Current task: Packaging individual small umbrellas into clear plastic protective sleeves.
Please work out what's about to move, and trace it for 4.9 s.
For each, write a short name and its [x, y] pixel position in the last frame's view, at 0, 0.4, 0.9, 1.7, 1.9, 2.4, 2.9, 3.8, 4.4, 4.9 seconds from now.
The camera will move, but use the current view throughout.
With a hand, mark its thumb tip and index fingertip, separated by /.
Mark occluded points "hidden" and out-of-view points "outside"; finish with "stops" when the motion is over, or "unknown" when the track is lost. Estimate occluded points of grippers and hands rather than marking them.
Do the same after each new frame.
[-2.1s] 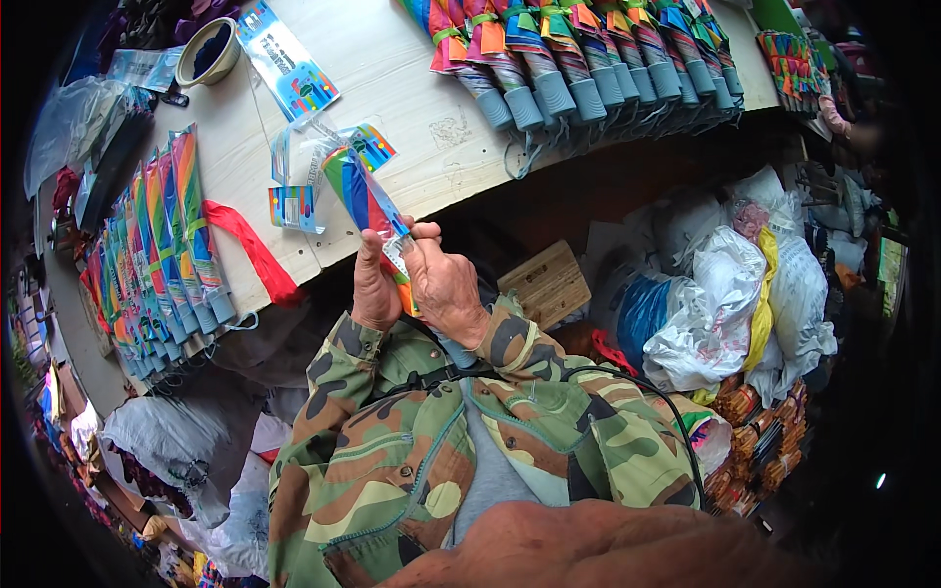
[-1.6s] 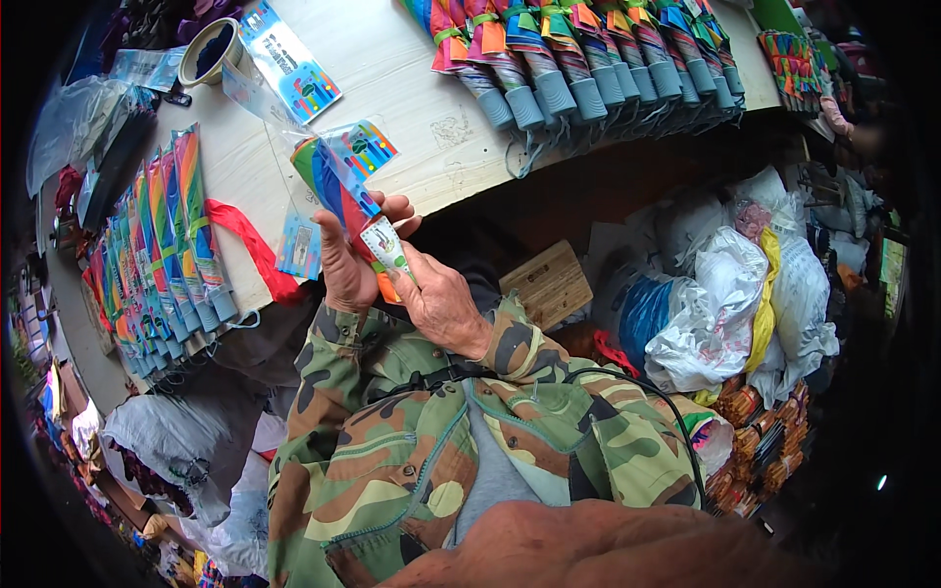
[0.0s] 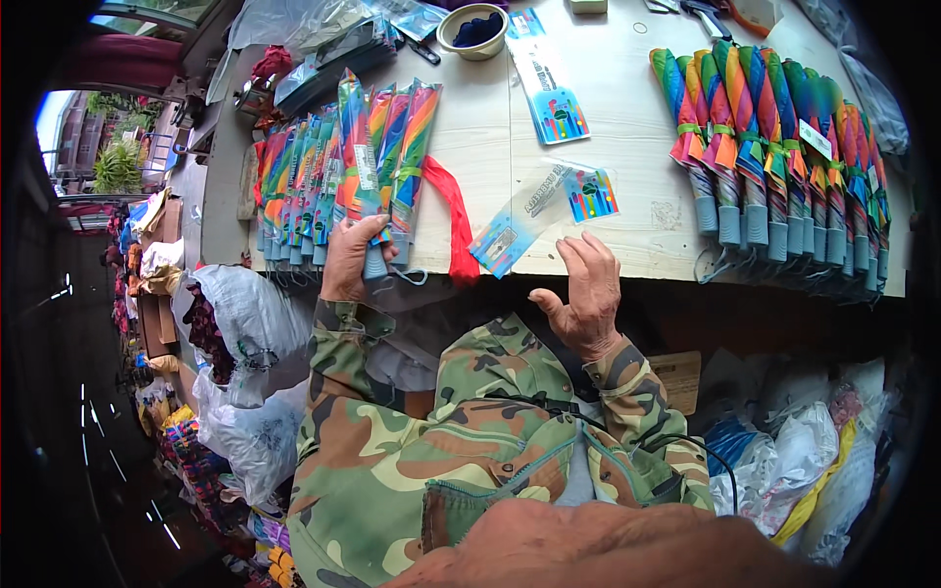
folded rainbow umbrella: [360, 176] [276, 195] [281, 182] hidden hidden hidden hidden hidden hidden hidden
clear printed plastic sleeve: [357, 159] [276, 184] [281, 171] hidden hidden hidden hidden hidden hidden hidden
folded rainbow umbrella: [687, 138] [687, 138] [696, 142] [632, 200] [618, 229] [642, 296] [651, 297] [646, 310] [655, 313] [644, 306]
clear printed plastic sleeve: [538, 206] [538, 206] [538, 206] [538, 206] [538, 206] [538, 206] [538, 206] [539, 201] [523, 138] [505, 183]
left hand: [395, 217]/[399, 228] [253, 226]/[236, 228] [338, 189]/[321, 168] [626, 227]/[631, 225] [617, 262]/[615, 252] [606, 340]/[608, 322] [610, 355]/[601, 314] [463, 210]/[474, 200] [566, 178]/[554, 147] [556, 277]/[544, 244]
right hand: [523, 298]/[557, 244] [626, 259]/[649, 242] [679, 201]/[695, 185] [615, 263]/[626, 256] [656, 243]/[650, 229] [709, 215]/[686, 170] [654, 230]/[655, 223] [622, 296]/[622, 282] [633, 298]/[636, 286] [627, 303]/[629, 271]

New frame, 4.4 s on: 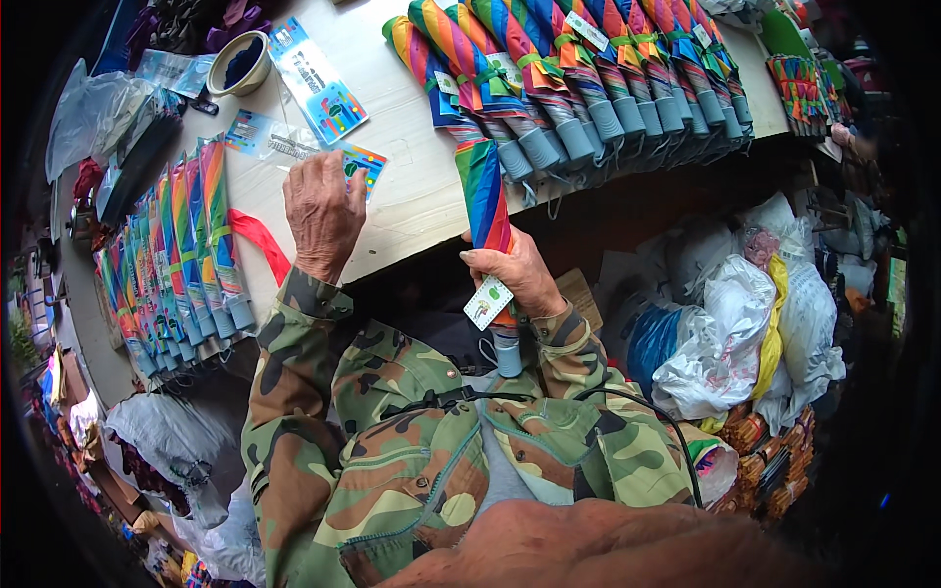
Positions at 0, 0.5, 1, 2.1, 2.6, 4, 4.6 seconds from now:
folded rainbow umbrella: [493, 262] [479, 260] [473, 275] [448, 279] [460, 275] [440, 290] [430, 296]
clear printed plastic sleeve: [304, 150] [304, 202] [307, 212] [299, 200] [300, 200] [296, 197] [323, 189]
left hand: [360, 169]/[336, 145] [394, 267]/[368, 242] [365, 275]/[365, 263] [352, 241]/[362, 247] [356, 238]/[364, 250] [334, 227]/[346, 221] [343, 238]/[381, 215]
right hand: [468, 256]/[471, 242] [463, 264]/[458, 230] [464, 291]/[463, 235] [459, 287]/[433, 254] [460, 281]/[431, 252] [447, 297]/[428, 262] [430, 310]/[413, 276]

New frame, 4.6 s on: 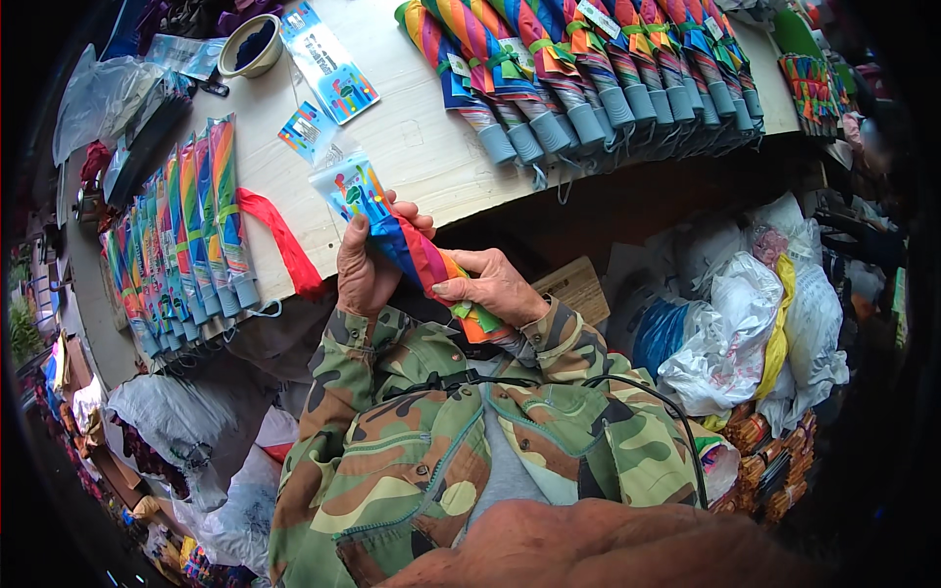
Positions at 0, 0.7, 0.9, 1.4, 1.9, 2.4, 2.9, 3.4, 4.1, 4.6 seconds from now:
folded rainbow umbrella: [438, 275] [435, 272] [421, 269] [409, 268] [416, 272] [407, 261] [379, 251] [354, 204] [134, 268] [129, 273]
clear printed plastic sleeve: [334, 165] [345, 174] [333, 168] [319, 184] [324, 199] [312, 181] [302, 174] [326, 176] [129, 252] [126, 260]
left hand: [352, 215]/[391, 194] [409, 224]/[411, 208] [399, 217]/[402, 208] [381, 217]/[389, 215] [402, 242]/[388, 223] [360, 200]/[372, 200] [352, 203]/[366, 203] [398, 221]/[412, 217] [156, 294]/[156, 310] [145, 312]/[131, 319]
right hand: [438, 290]/[421, 256] [430, 262]/[413, 267] [428, 251]/[415, 244] [432, 261]/[437, 260] [421, 273]/[434, 237] [401, 277]/[411, 243] [394, 295]/[402, 239] [395, 282]/[420, 215] [499, 261]/[507, 244] [545, 279]/[558, 269]

